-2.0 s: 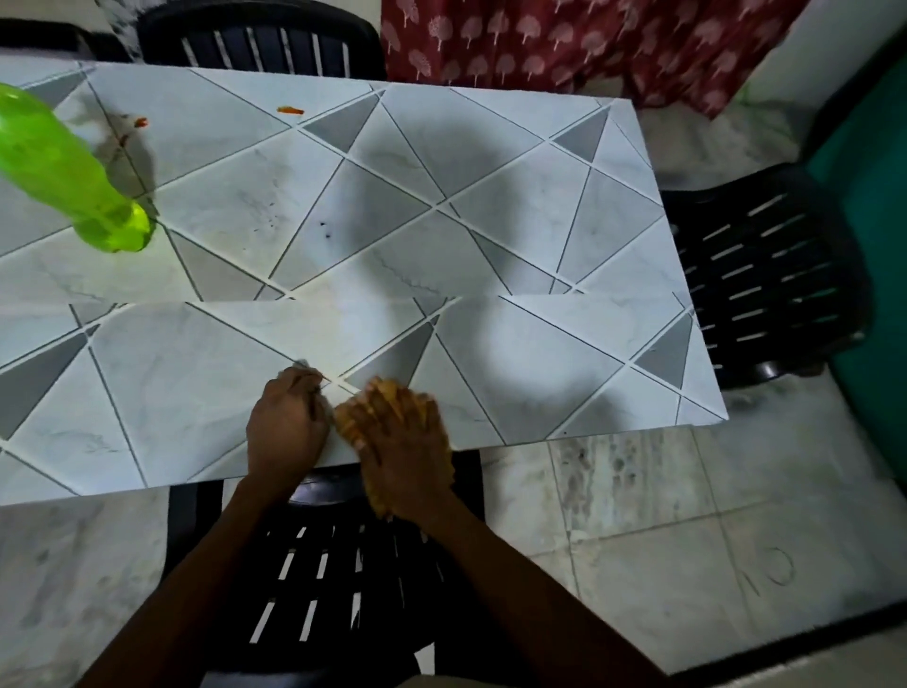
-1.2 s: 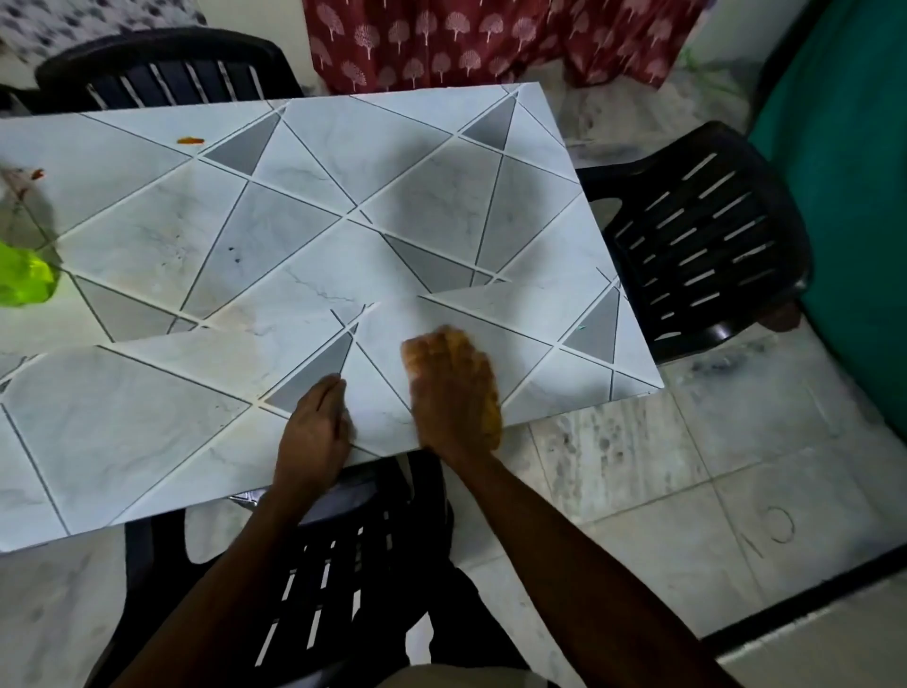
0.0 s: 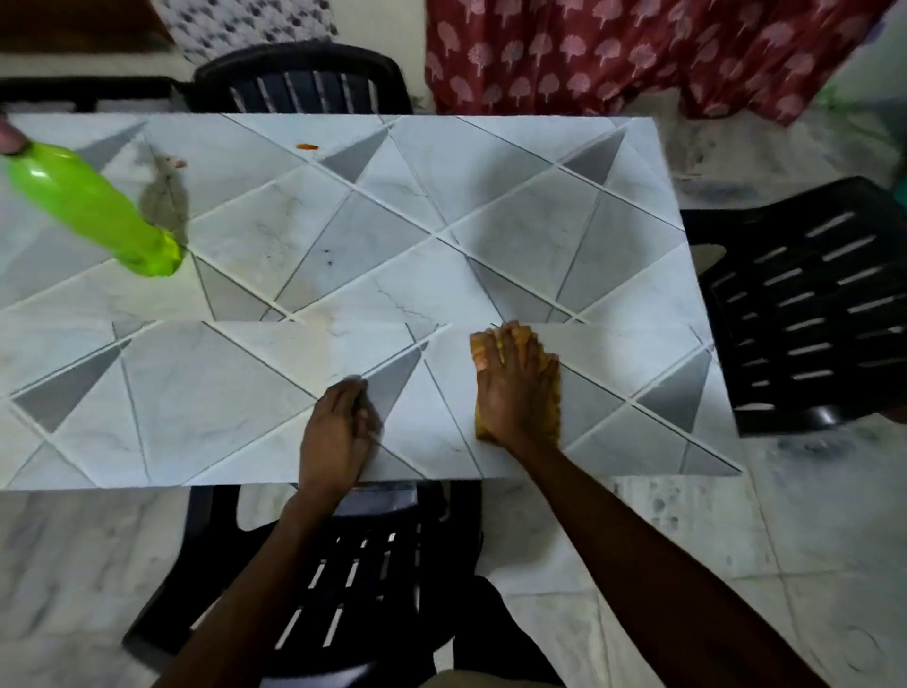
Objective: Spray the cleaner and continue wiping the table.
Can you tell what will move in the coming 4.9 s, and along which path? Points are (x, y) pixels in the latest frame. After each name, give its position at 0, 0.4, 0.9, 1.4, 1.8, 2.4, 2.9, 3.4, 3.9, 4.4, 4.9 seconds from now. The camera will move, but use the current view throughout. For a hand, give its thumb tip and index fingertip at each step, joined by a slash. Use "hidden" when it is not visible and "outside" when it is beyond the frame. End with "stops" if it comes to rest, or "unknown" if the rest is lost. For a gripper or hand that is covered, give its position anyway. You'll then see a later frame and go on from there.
orange cleaning cloth: (517, 383) (398, 449) (340, 418) (332, 396) (401, 439) (375, 454) (343, 464) (386, 434) (576, 448) (596, 401) (539, 415)
left hand: (363, 414)/(362, 389) (279, 423)/(263, 399) (232, 419)/(253, 398) (218, 436)/(245, 400) (212, 445)/(242, 403) (220, 443)/(243, 404) (225, 442)/(244, 404) (275, 434)/(282, 399) (399, 440)/(392, 407) (440, 442)/(414, 404) (446, 440)/(414, 403)
right hand: (486, 374)/(493, 342) (357, 471)/(339, 439) (304, 425)/(288, 394) (301, 394)/(302, 354) (378, 431)/(378, 397) (353, 455)/(351, 421) (307, 466)/(312, 426) (353, 433)/(359, 397) (552, 430)/(572, 401) (574, 388)/(580, 360) (510, 411)/(504, 373)

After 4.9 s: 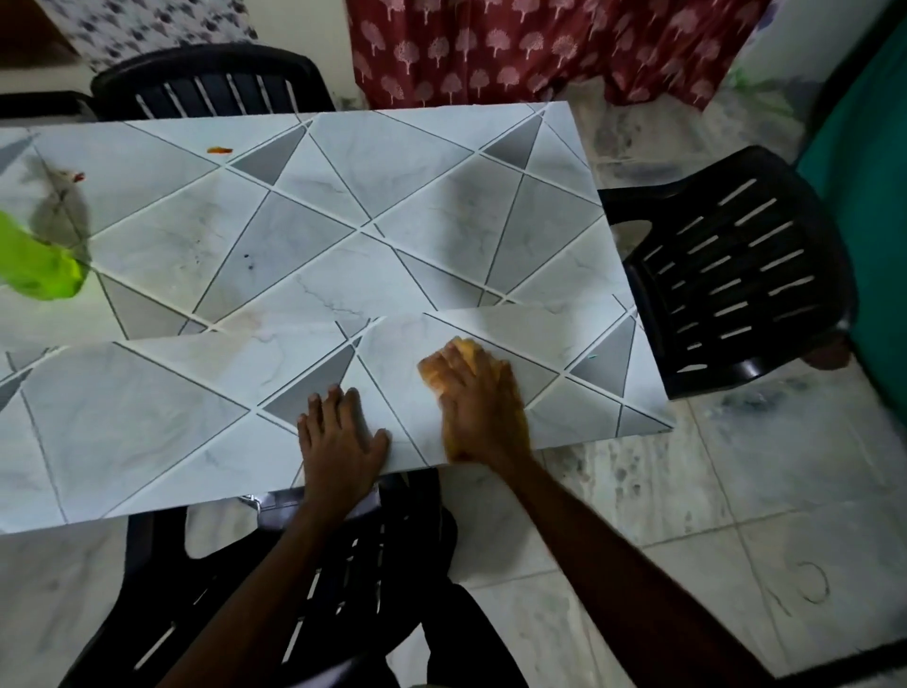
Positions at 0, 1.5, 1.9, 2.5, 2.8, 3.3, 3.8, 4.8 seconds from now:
orange cleaning cloth: (476, 397) (300, 455) (247, 467) (269, 476) (244, 479) (24, 531) outside (294, 439)
left hand: (385, 434)/(351, 401) (144, 497)/(136, 452) (137, 499)/(138, 452) (152, 496)/(140, 448) (114, 443)/(139, 424) outside outside (254, 384)/(247, 385)
right hand: (448, 397)/(439, 360) (261, 460)/(247, 436) (191, 474)/(190, 442) (264, 429)/(257, 428) (259, 408)/(198, 436) (8, 422)/outside outside/(5, 461) (316, 437)/(327, 435)

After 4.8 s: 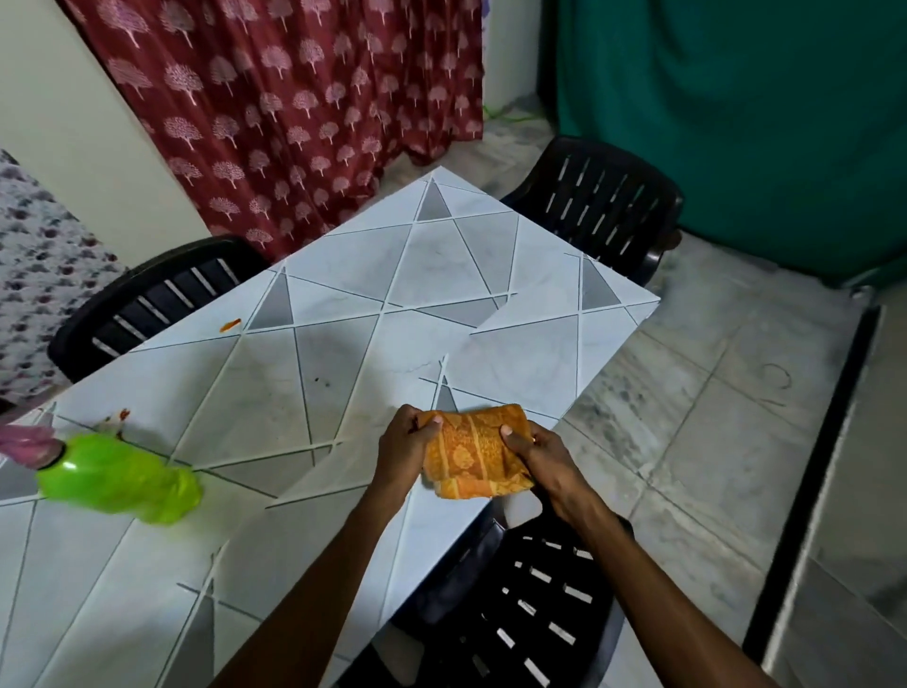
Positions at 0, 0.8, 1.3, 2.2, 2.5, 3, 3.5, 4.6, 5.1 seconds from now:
orange cleaning cloth: (476, 451) (481, 425) stops
green spray bottle with pink trigger: (106, 477) (106, 477) (106, 477) (91, 481) (194, 489) (234, 468) (109, 582) (263, 591) (380, 593)
left hand: (442, 418)/(426, 433) (329, 493)/(334, 484) (110, 577)/(91, 570) (119, 576)/(73, 500) (136, 560)/(85, 481) (142, 555)/(85, 479) (64, 635)/(1, 587) (148, 624)/(89, 561) (233, 614)/(180, 554)
right hand: (499, 429)/(497, 430) (413, 451)/(404, 447) (84, 514)/(147, 431) (14, 427)/(9, 390) (126, 378)/(135, 388) (170, 371)/(184, 357) outside (196, 484)/(176, 477) (331, 476)/(314, 462)

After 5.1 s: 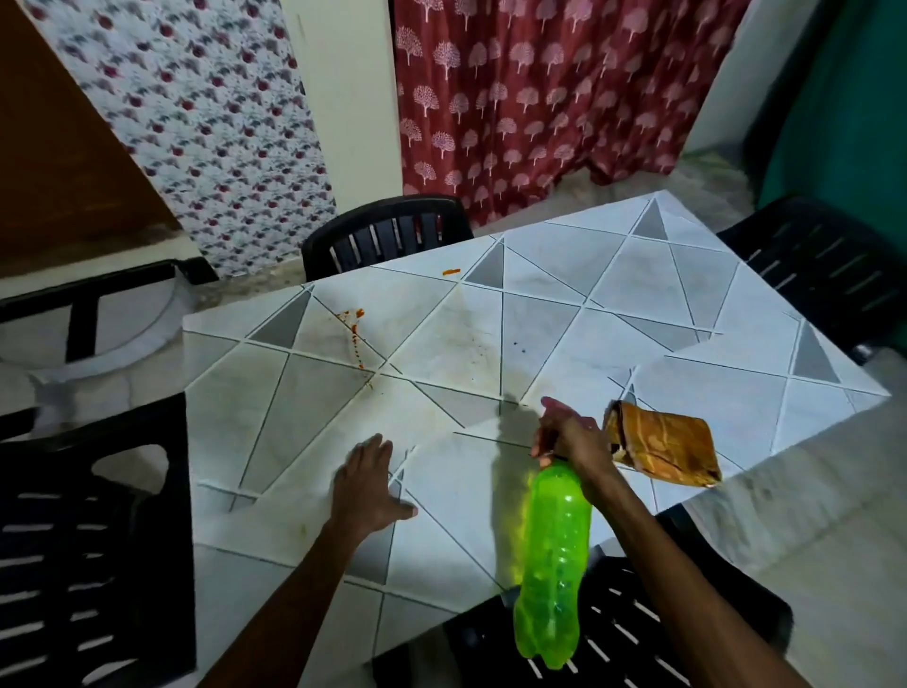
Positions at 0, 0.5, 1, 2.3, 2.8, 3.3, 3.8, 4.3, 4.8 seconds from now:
green spray bottle with pink trigger: (554, 546) (486, 617) outside outside outside outside (645, 584) (695, 461) (761, 338)
left hand: (420, 505)/(385, 439) (363, 561)/(318, 504) (248, 669)/(205, 605) (384, 591)/(360, 522) (472, 561)/(434, 490) (503, 527)/(470, 457) (520, 468)/(485, 404) (568, 429)/(558, 368) (596, 441)/(592, 375)
right hand: (552, 428)/(539, 410) (440, 498)/(421, 491) (299, 610)/(281, 600) (519, 647)/(497, 624) (588, 555)/(571, 545) (633, 567)/(611, 558) (612, 452)/(600, 455) (716, 351)/(707, 334) (840, 261)/(835, 255)

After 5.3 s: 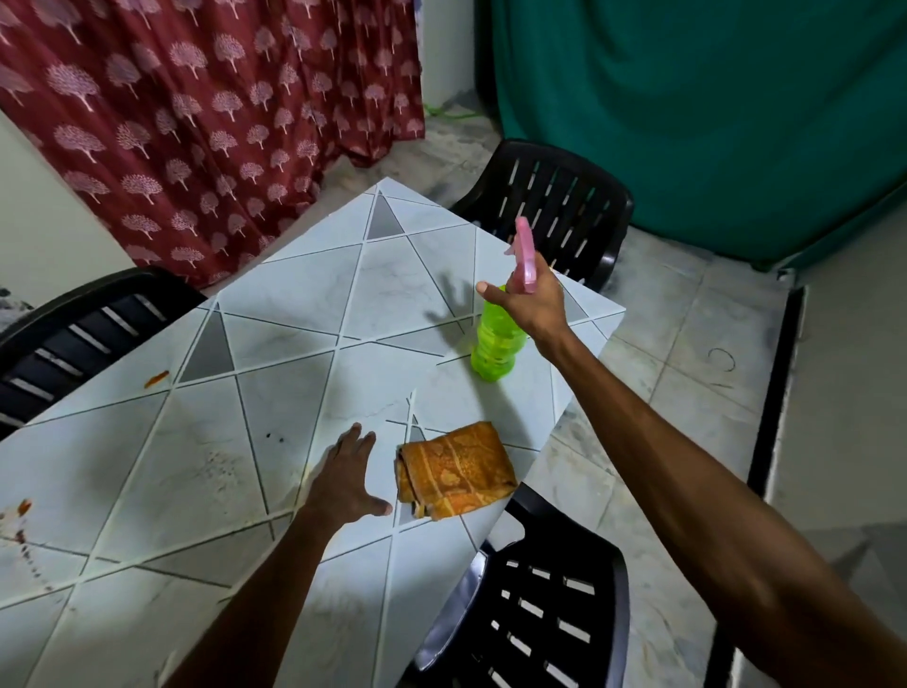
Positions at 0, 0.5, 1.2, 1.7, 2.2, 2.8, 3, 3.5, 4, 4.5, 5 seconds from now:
orange cleaning cloth: (455, 471) (456, 471) (289, 485) (147, 400) (133, 385) (151, 400) (211, 411) (183, 414) (164, 403) (208, 400) (276, 426)
green spray bottle with pink trigger: (502, 321) (494, 342) stops
left hand: (396, 503)/(367, 428) (431, 466)/(402, 459) (237, 469)/(218, 463) (101, 399)/(92, 397) (116, 430)/(55, 404) (119, 440)/(54, 405) (125, 439)/(53, 403) (126, 438)/(57, 404) (127, 441)/(57, 406) (125, 436)/(57, 405) (121, 466)/(75, 444)
right hand: (473, 290)/(504, 259) (479, 451)/(495, 447) (328, 457)/(327, 454) (189, 368)/(194, 365) (116, 357)/(162, 325) (98, 396)/(139, 343) (169, 403)/(207, 353) (136, 411)/(179, 357) (109, 397)/(163, 346) (158, 387)/(215, 344) (227, 412)/(288, 374)

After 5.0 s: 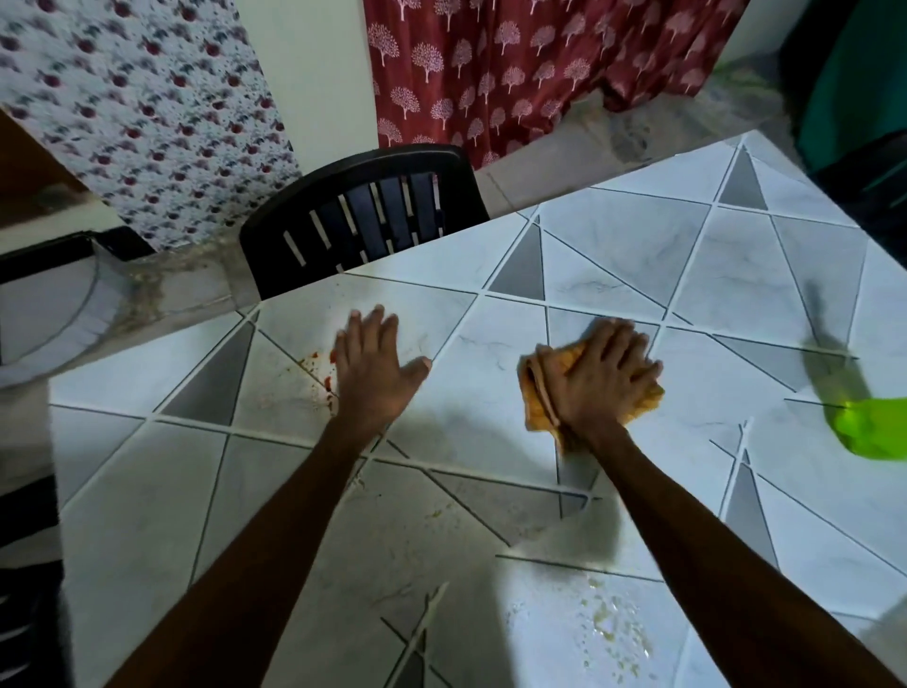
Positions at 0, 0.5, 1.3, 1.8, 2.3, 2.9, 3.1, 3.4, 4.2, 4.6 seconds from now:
orange cleaning cloth: (587, 389) (623, 452) (594, 579) (614, 602) (596, 630) outside outside outside (546, 683) (427, 668)
left hand: (427, 358)/(389, 314) (457, 413)/(410, 368) (473, 498)/(423, 440) (502, 540)/(442, 469) (485, 592)/(440, 525) (427, 639)/(402, 576) (413, 643)/(391, 578) (376, 632)/(362, 577) (288, 544)/(266, 492) (284, 546)/(261, 493)
right hand: (543, 349)/(605, 332) (575, 410)/(638, 378) (537, 559)/(570, 473) (557, 586)/(585, 497) (543, 608)/(573, 515) outside/(530, 659) outside/(645, 613) outside/(450, 628) (486, 639)/(534, 558) (368, 645)/(398, 544)

